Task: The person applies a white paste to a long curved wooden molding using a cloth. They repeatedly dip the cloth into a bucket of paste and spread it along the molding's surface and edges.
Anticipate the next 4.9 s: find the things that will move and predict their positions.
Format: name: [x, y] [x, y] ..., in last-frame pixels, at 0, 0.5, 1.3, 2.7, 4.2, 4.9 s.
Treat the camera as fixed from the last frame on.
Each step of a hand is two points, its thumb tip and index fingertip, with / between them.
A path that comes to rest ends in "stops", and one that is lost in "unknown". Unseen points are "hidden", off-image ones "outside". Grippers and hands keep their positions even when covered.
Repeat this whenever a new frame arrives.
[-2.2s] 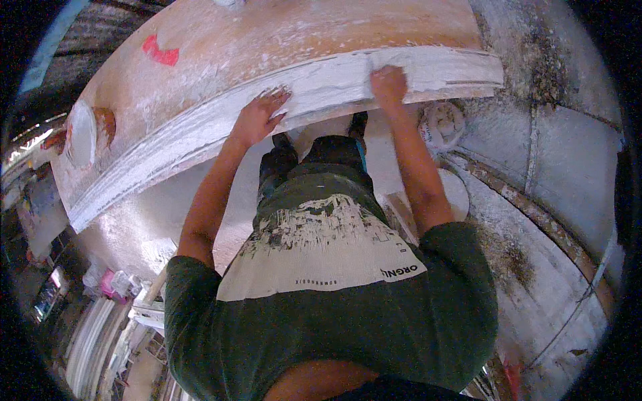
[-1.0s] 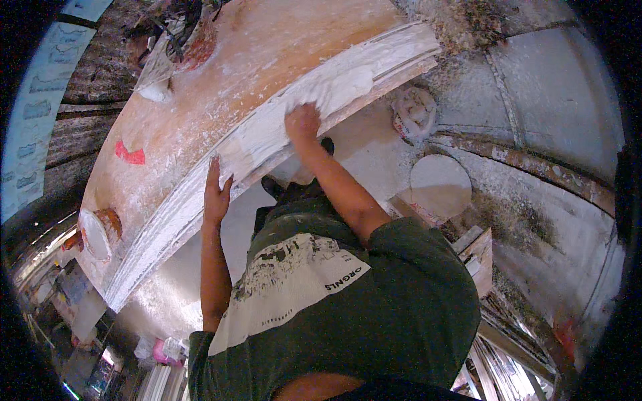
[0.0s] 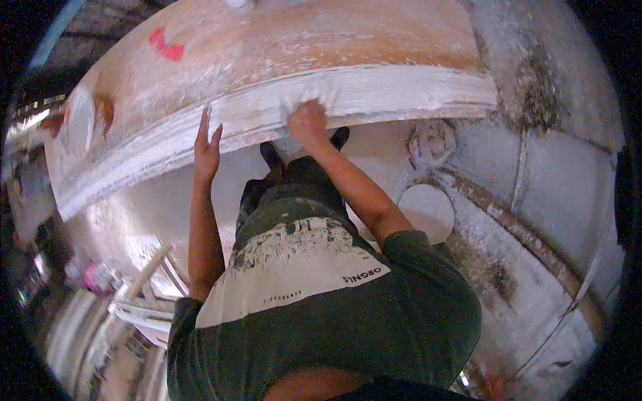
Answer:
left hand: [220, 128]/[209, 109] [222, 164]/[211, 159] [320, 172]/[307, 167] [288, 157]/[280, 151] [306, 179]/[299, 174] [303, 152]/[291, 148]
right hand: [297, 112]/[305, 110] [267, 112]/[266, 107] [394, 88]/[386, 79] [238, 87]/[235, 76] [257, 113]/[258, 109] [386, 103]/[385, 100]

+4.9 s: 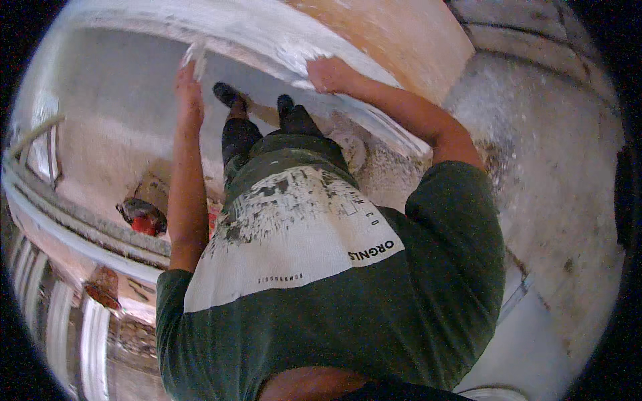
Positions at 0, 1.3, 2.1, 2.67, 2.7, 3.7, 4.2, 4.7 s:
left hand: [196, 66]/[192, 59] [112, 67]/[120, 59] unknown
right hand: [314, 76]/[316, 73] [204, 11]/[209, 9] unknown

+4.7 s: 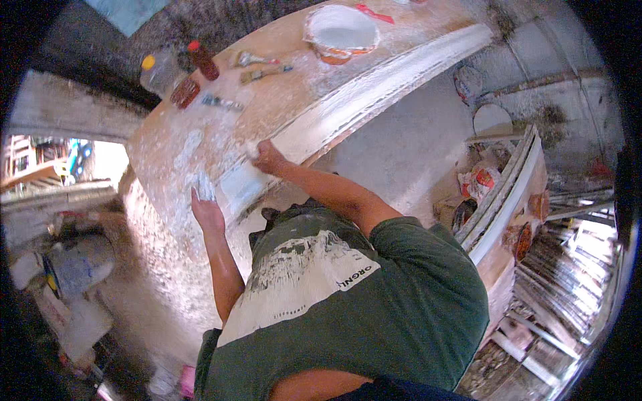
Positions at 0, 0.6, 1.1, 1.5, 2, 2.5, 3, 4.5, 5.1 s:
thin piece of string: hidden hidden hidden hidden hidden hidden hidden [566, 218] [548, 197]
left hand: [194, 189]/[201, 177] [272, 115]/[277, 113] [326, 71]/[331, 76] [402, 82]/[404, 85] [465, 88]/[462, 91] [507, 106]/[503, 107] [511, 116]/[506, 114] [533, 139]/[531, 139] [553, 191]/[552, 191]
right hand: [256, 160]/[259, 155] [314, 119]/[321, 113] [425, 200]/[427, 197] [429, 253]/[429, 253] [507, 230]/[504, 233] [551, 221]/[549, 223] [539, 212]/[540, 211] [569, 214]/[568, 216] [554, 203]/[551, 203]

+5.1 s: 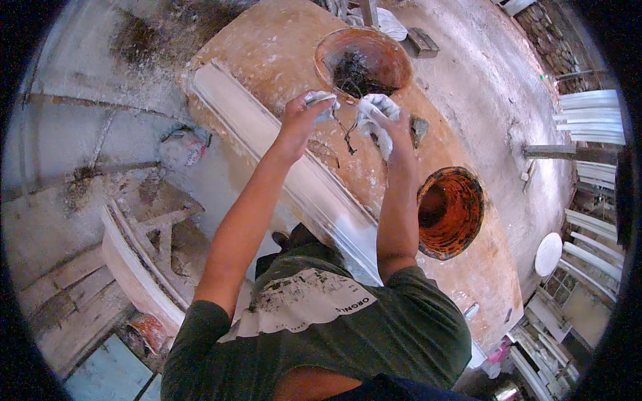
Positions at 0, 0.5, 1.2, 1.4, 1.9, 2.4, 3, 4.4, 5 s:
thin piece of string: [347, 132] [351, 96] [341, 101] [350, 94] [378, 104] [366, 129] hidden [315, 382] outside
left hand: [331, 101]/[330, 96] [344, 97]/[344, 94] [328, 93]/[323, 89] [322, 71]/[318, 70] [373, 78]/[370, 76] [360, 53]/[354, 46] [312, 92]/[309, 85] [329, 381]/[331, 382] outside
right hand: [365, 105]/[364, 100] [370, 100]/[363, 93] [366, 97]/[365, 94] [385, 98]/[383, 97] [393, 110]/[391, 111] [376, 107]/[383, 107] [353, 110]/[360, 105] [305, 383]/[305, 384] outside

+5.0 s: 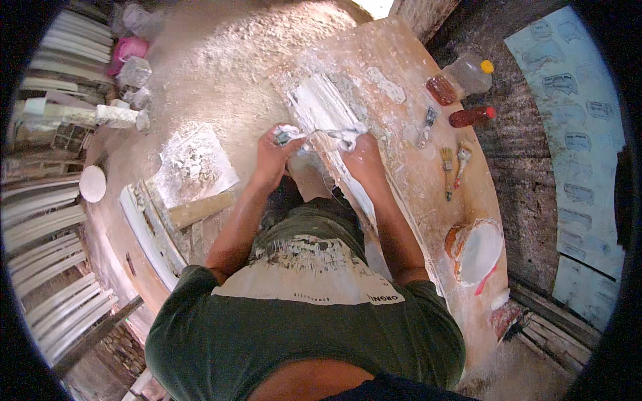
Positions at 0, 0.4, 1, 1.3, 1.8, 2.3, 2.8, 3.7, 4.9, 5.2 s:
thin piece of string: [319, 131] [304, 90] hidden hidden hidden hidden hidden hidden hidden hidden
left hand: [302, 140]/[298, 132] [302, 81]/[302, 77] [288, 80]/[289, 77] [300, 82]/[304, 74] [298, 77]/[301, 73] [296, 77]/[301, 67] [292, 103]/[308, 101] [332, 148]/[362, 152] [299, 101]/[329, 104] [340, 158]/[369, 162]
right hand: [340, 148]/[346, 140] [305, 94]/[326, 92] [301, 109]/[311, 111] [343, 143]/[349, 154] [346, 155]/[353, 163] [295, 107]/[304, 116] [338, 120]/[342, 125] [379, 195]/[380, 203] [314, 121]/[317, 127] [384, 189]/[384, 197]

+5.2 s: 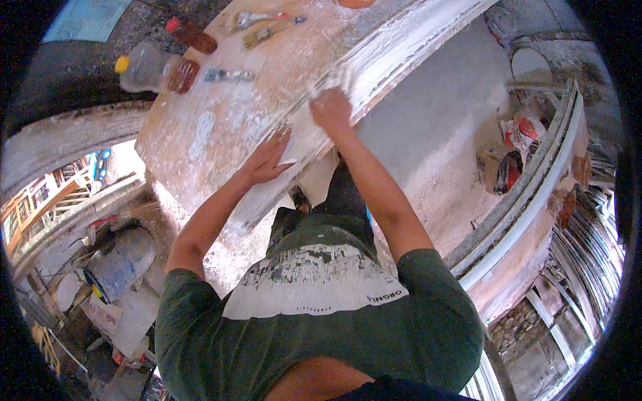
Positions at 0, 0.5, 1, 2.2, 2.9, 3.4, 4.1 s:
left hand: [293, 164]/[288, 130] [419, 52]/[418, 28] [280, 197]/[278, 166] [265, 210]/[270, 193] [281, 192]/[281, 166] [282, 193]/[286, 173] [333, 142]/[334, 123]
right hand: [315, 102]/[326, 98] [437, 50]/[442, 43] [301, 162]/[310, 152] [286, 185]/[293, 181] [300, 151]/[310, 144] [299, 174]/[307, 168] [356, 117]/[362, 117]

